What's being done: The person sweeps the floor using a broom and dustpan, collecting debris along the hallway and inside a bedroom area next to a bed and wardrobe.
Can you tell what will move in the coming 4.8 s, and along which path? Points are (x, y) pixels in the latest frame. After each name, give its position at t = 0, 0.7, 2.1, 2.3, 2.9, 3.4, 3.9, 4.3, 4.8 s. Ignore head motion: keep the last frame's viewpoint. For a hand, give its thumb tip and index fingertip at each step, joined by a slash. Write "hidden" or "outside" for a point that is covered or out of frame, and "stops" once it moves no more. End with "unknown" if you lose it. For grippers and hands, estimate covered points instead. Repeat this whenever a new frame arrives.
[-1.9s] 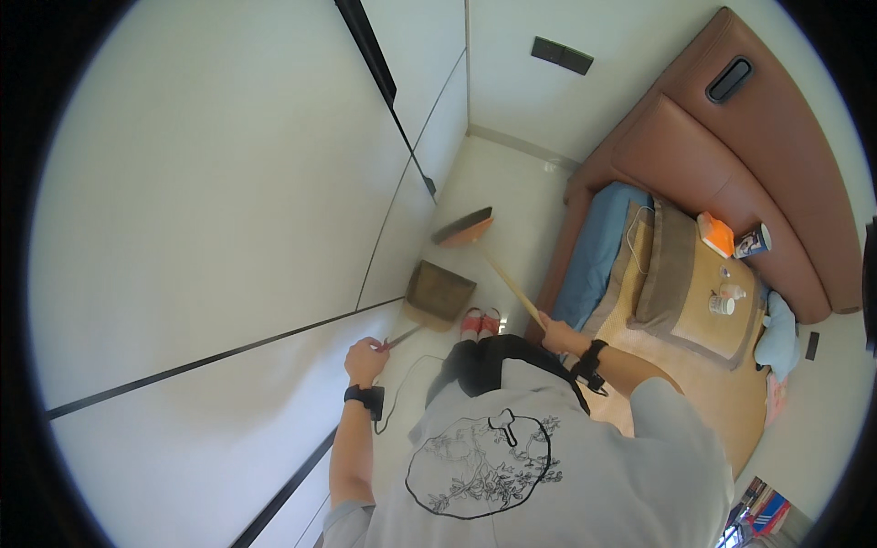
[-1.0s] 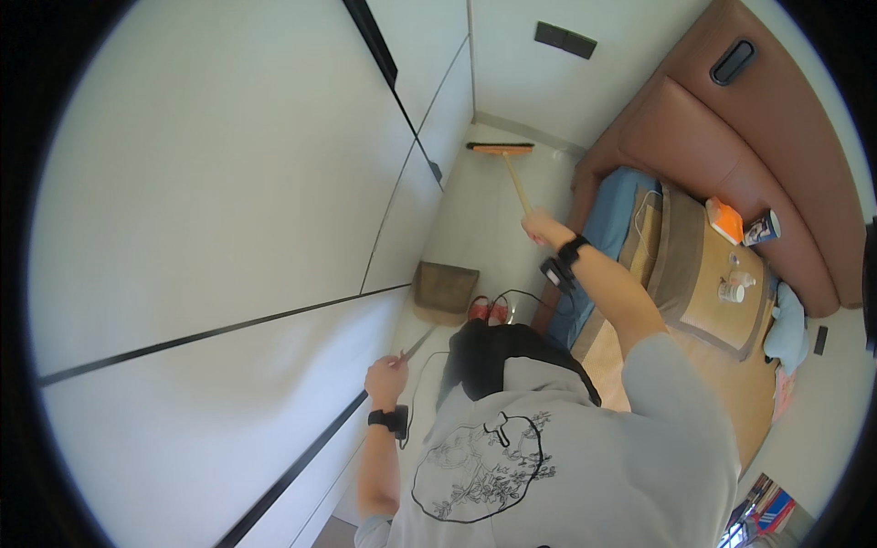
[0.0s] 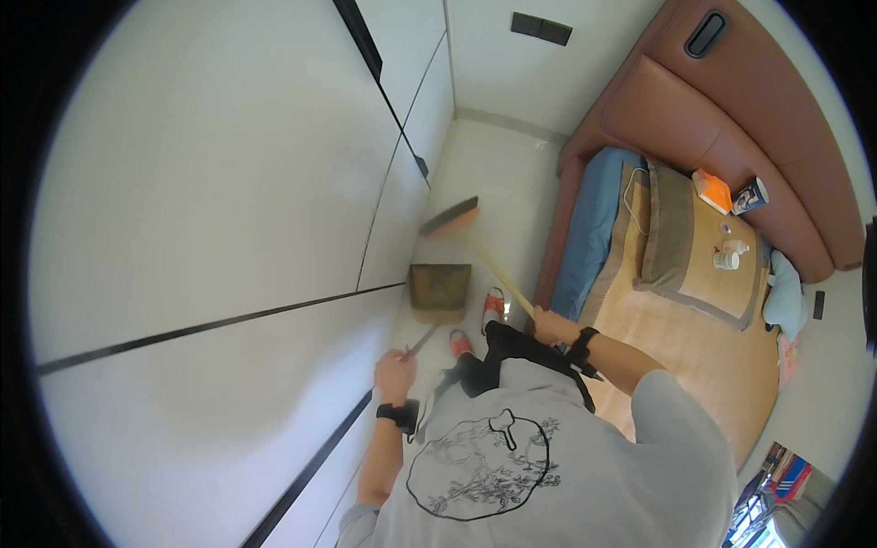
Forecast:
orange broom with wooden handle: (482, 252) (500, 265) (537, 207) (530, 245) (553, 172) (550, 166) (545, 186) (536, 201) (545, 169)
brown long-handled dustpan: (438, 293) (429, 315) (445, 287) stops
left hand: (410, 355)/(404, 356) (413, 368)/(410, 361) (399, 370)/(393, 363) (406, 370)/(397, 362) stops
right hand: (542, 334)/(541, 319) (549, 344)/(550, 339) (561, 288)/(568, 280) (573, 326)/(577, 317) (578, 234)/(581, 234) (566, 217)/(565, 212) (573, 245)/(567, 238) (585, 272)/(579, 255) (569, 226)/(562, 214)

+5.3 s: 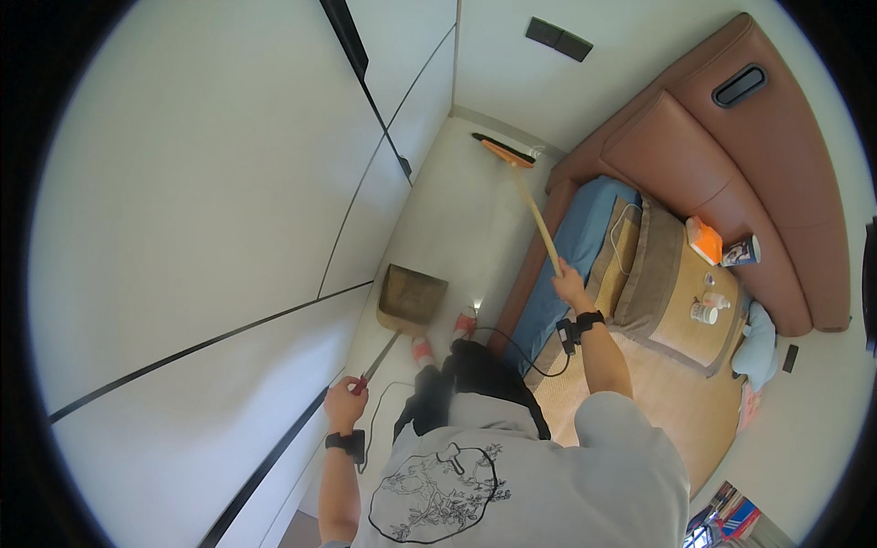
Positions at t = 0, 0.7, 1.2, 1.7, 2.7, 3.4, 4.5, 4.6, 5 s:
orange broom with wooden handle: (528, 196) (520, 189) (535, 184) (501, 233) (440, 242) (435, 353) (421, 366) (423, 373) (462, 319)
brown long-handled dustpan: (410, 299) (415, 296) (411, 299) (404, 309) (376, 351) (369, 362) stops
right hand: (557, 278)/(559, 256) (542, 276)/(547, 254) (558, 267)/(563, 245) (526, 313)/(526, 292) (461, 299)/(465, 287) (510, 414)/(512, 388) (471, 429)/(472, 405) (478, 430)/(479, 406) (495, 397)/(505, 386)

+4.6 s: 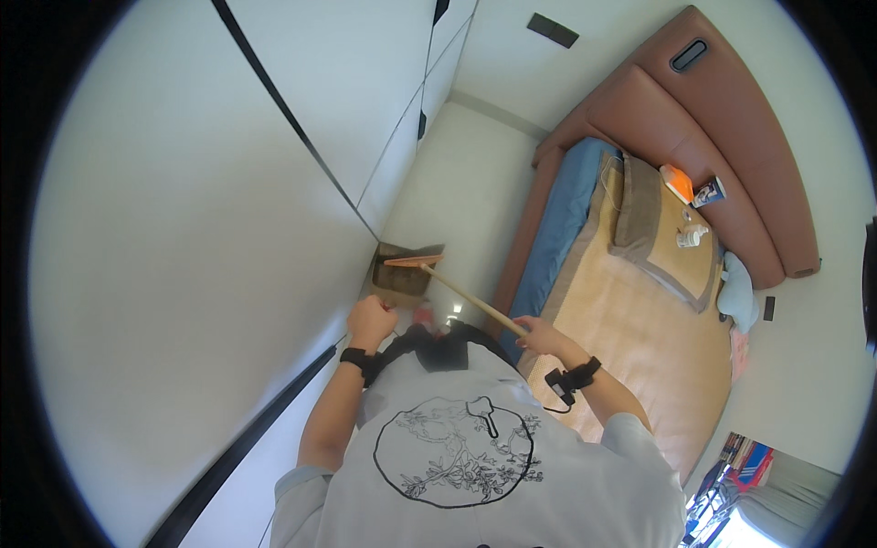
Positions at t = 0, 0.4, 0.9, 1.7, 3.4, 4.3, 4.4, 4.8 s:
orange broom with wooden handle: (456, 288) (493, 229) (526, 208) (514, 287) (464, 331) (449, 323) (450, 334) (456, 314)
brown long-handled dustpan: (403, 275) (406, 277) (418, 273) (422, 292) (408, 342) (386, 352) stops
left hand: (388, 312)/(384, 311) (386, 312)/(379, 311) (382, 315)/(374, 313) (398, 319)/(389, 317) (383, 396)/(382, 390) (378, 395)/(375, 391) stops
right hand: (518, 340)/(515, 317) (531, 304)/(536, 296) (539, 261)/(541, 270) (533, 347)/(531, 355) (532, 389)/(535, 391) (512, 381)/(512, 374) (514, 387)/(514, 381) (523, 381)/(521, 369)

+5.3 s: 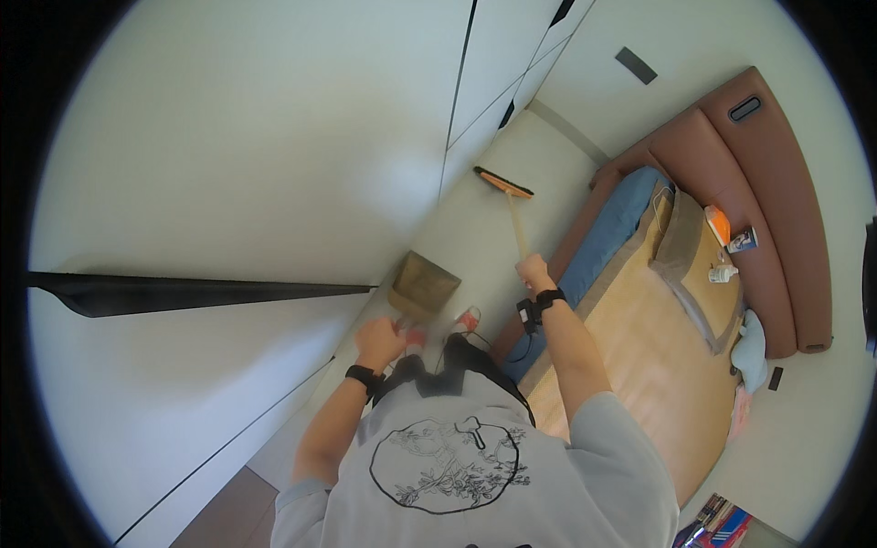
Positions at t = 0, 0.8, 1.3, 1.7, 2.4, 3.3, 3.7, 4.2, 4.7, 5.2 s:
orange broom with wooden handle: (514, 214) (473, 289) (478, 305) (514, 269) (460, 321) (547, 280) (541, 284) (474, 343) (492, 309) (484, 306)
brown long-handled dustpan: (422, 286) (420, 293) (420, 299) (419, 302) (425, 304) (428, 308) (431, 311) (426, 315) (410, 325) (393, 345)
left hand: (399, 333)/(396, 330) (400, 325)/(395, 321) (399, 327)/(393, 321) (385, 332)/(382, 328) (380, 326)/(379, 321) (376, 332)/(377, 328) (379, 332)/(381, 329) (389, 328)/(383, 323) (375, 356)/(375, 353) (366, 382)/(367, 378)
right hand: (522, 268)/(522, 271) (520, 375)/(521, 363) (506, 404)/(511, 396) (514, 339)/(516, 341) (474, 398)/(474, 397) (540, 327)/(536, 330) (532, 351)/(542, 343) (481, 422)/(491, 411) (504, 380)/(507, 379) (494, 381)/(500, 370)

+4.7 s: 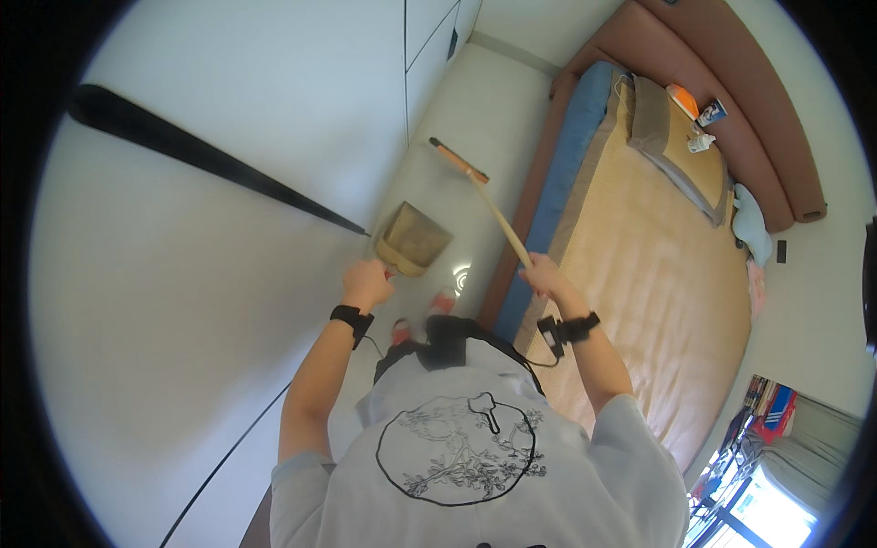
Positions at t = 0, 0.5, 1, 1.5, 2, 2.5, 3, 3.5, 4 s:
orange broom with wooden handle: (489, 201) (480, 211) (465, 273) (464, 185) (449, 171) (443, 247) (453, 290) (454, 216) (430, 243)
brown long-handled dustpan: (411, 240) (399, 265) (396, 268) (389, 269) (383, 277) (390, 285) (389, 298) (384, 307) (381, 306)
left hand: (384, 283)/(383, 280) (382, 313)/(381, 310) (383, 310)/(383, 306) (385, 331)/(384, 327) (375, 346)/(373, 342) (381, 334)/(379, 330) (372, 340)/(369, 335) (356, 354)/(353, 351) (354, 354)/(352, 351)
right hand: (522, 270)/(525, 270) (511, 283)/(515, 273) (546, 337)/(543, 322) (502, 241)/(508, 245) (476, 229)/(480, 230) (505, 322)/(503, 297) (530, 359)/(525, 344) (482, 272)/(483, 264) (460, 315)/(461, 301)

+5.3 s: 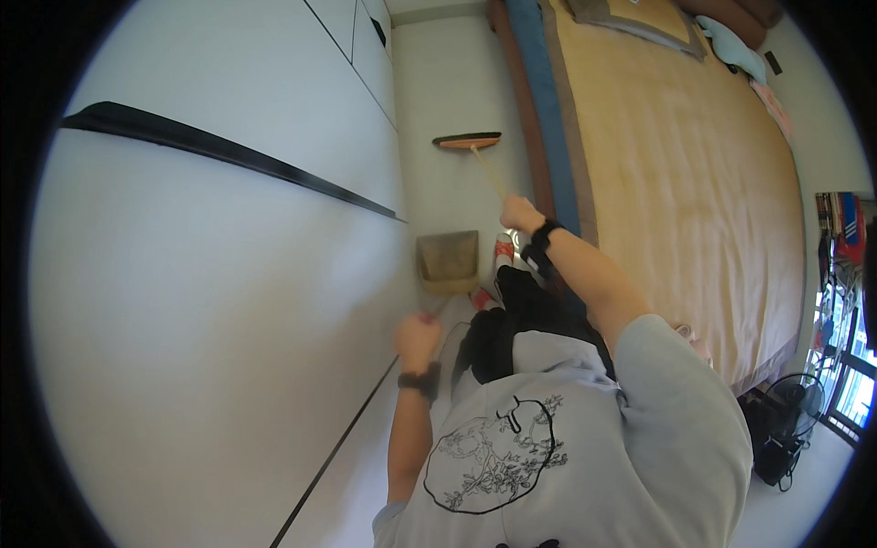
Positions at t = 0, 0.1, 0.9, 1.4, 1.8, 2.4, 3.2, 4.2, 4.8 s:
orange broom with wooden handle: (485, 167) (491, 199) (503, 161) (535, 164) (553, 206) (547, 222) (539, 187) (499, 178) (501, 203)
brown long-handled dustpan: (448, 262) (447, 263) (454, 270) (461, 259) (463, 265) (458, 270) (476, 271) (462, 265) (449, 287)
left hand: (432, 320)/(428, 319) (432, 318)/(429, 317) (431, 317)/(422, 317) (430, 317)/(422, 319) (426, 317)/(416, 319) (433, 324)/(427, 328) (436, 333)/(432, 330) (445, 341)/(445, 335) (453, 342)/(451, 337)
right hand: (510, 216)/(512, 213) (527, 256)/(526, 249) (540, 216)/(540, 214) (566, 226)/(568, 219) (592, 279)/(589, 265) (601, 278)/(604, 277) (579, 248)/(580, 236) (567, 222)/(567, 217) (561, 241)/(559, 235)

